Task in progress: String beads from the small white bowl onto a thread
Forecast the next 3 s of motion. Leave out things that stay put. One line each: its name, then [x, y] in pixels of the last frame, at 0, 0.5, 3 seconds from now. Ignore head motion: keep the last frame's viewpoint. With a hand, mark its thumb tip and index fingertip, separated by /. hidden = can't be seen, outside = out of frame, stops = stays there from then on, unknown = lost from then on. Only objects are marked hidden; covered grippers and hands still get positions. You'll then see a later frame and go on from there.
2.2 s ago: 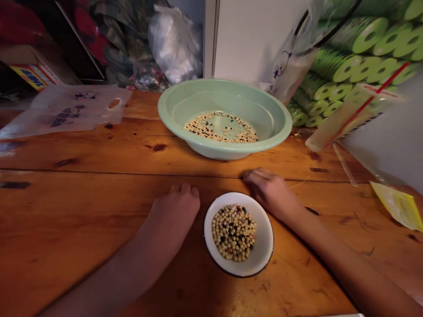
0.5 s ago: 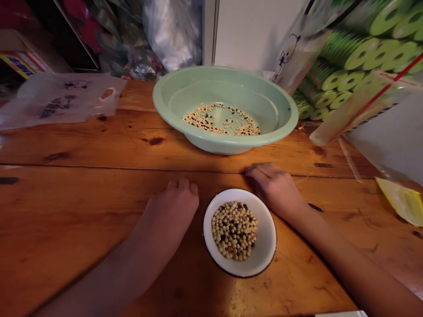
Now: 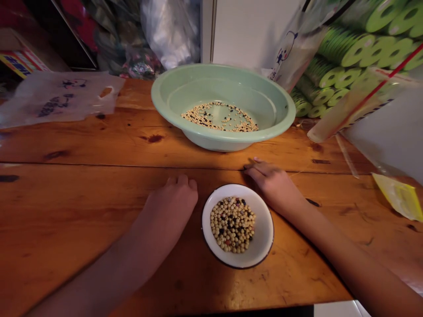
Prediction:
right hand: [249, 173]/[245, 174] [250, 170]/[246, 171] [283, 163]/[272, 156]

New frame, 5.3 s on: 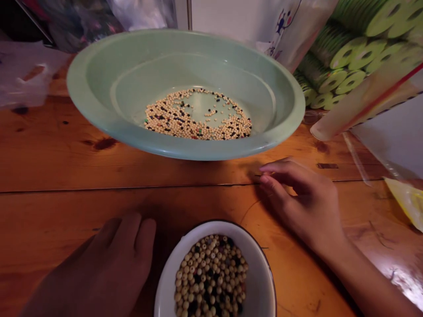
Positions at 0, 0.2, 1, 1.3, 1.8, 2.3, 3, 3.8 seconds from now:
small dark flat square piece: [256, 176] [255, 179] [248, 182] [237, 180] hidden hidden hidden hidden
right hand: [263, 178]/[258, 174] [259, 180]/[257, 169] [250, 181]/[246, 177] [238, 180]/[238, 182] [244, 181]/[238, 174] [243, 181]/[236, 172] [239, 179]/[234, 170] [239, 176]/[235, 167]

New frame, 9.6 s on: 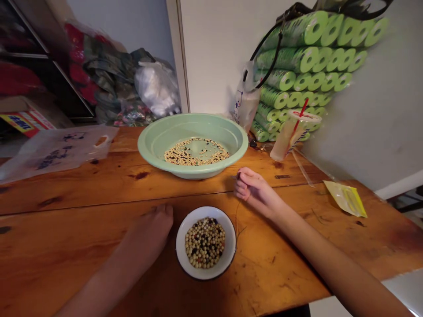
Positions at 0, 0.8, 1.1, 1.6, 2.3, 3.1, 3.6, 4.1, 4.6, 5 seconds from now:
small dark flat square piece: [239, 175] [229, 188] [233, 187] [236, 186] [239, 185] hidden hidden hidden hidden hidden
left hand: [159, 221]/[168, 220] [156, 222]/[165, 225] [156, 221]/[166, 225] [156, 223]/[165, 226] [156, 224]/[165, 227] [156, 222]/[164, 224] [162, 220]/[167, 223] [161, 218]/[165, 219] [167, 221]/[176, 213] [168, 224]/[175, 212]
right hand: [240, 176]/[241, 177] [233, 189]/[232, 191] [237, 188]/[234, 190] [238, 186]/[238, 189] [244, 187]/[239, 191] [240, 177]/[236, 182] [248, 189]/[256, 184] [251, 183]/[257, 180] [249, 187]/[245, 179] [250, 186]/[245, 178]

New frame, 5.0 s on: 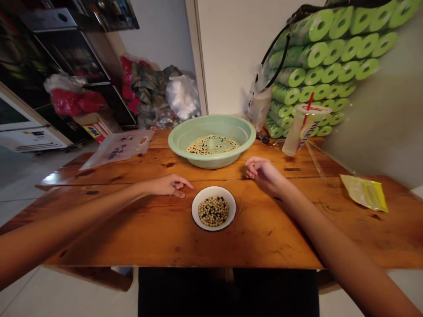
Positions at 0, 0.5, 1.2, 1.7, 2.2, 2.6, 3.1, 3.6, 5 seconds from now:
thin thread: [242, 195] [242, 195] [218, 178] hidden hidden hidden hidden hidden hidden
left hand: [187, 198]/[193, 192] [189, 193]/[189, 187] [213, 179]/[206, 173] [220, 182]/[222, 184] [196, 164]/[198, 167] [195, 161]/[198, 164] [199, 165]/[201, 167] [199, 164]/[202, 166] [196, 164]/[199, 166]
right hand: [253, 172]/[248, 165] [253, 172]/[248, 165] [224, 181]/[219, 179] [219, 181]/[223, 195] [204, 144]/[207, 147] [204, 162]/[205, 162] [209, 174]/[211, 174] [209, 174]/[211, 174] [210, 152]/[212, 151]

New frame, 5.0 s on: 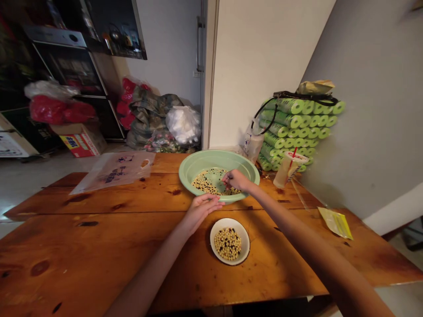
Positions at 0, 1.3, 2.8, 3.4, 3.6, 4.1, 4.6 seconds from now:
left hand: [219, 200]/[218, 200] [213, 210]/[210, 213] [226, 223]/[228, 225] stops
right hand: [219, 183]/[219, 181] [242, 205]/[246, 205] [231, 216]/[228, 216] stops

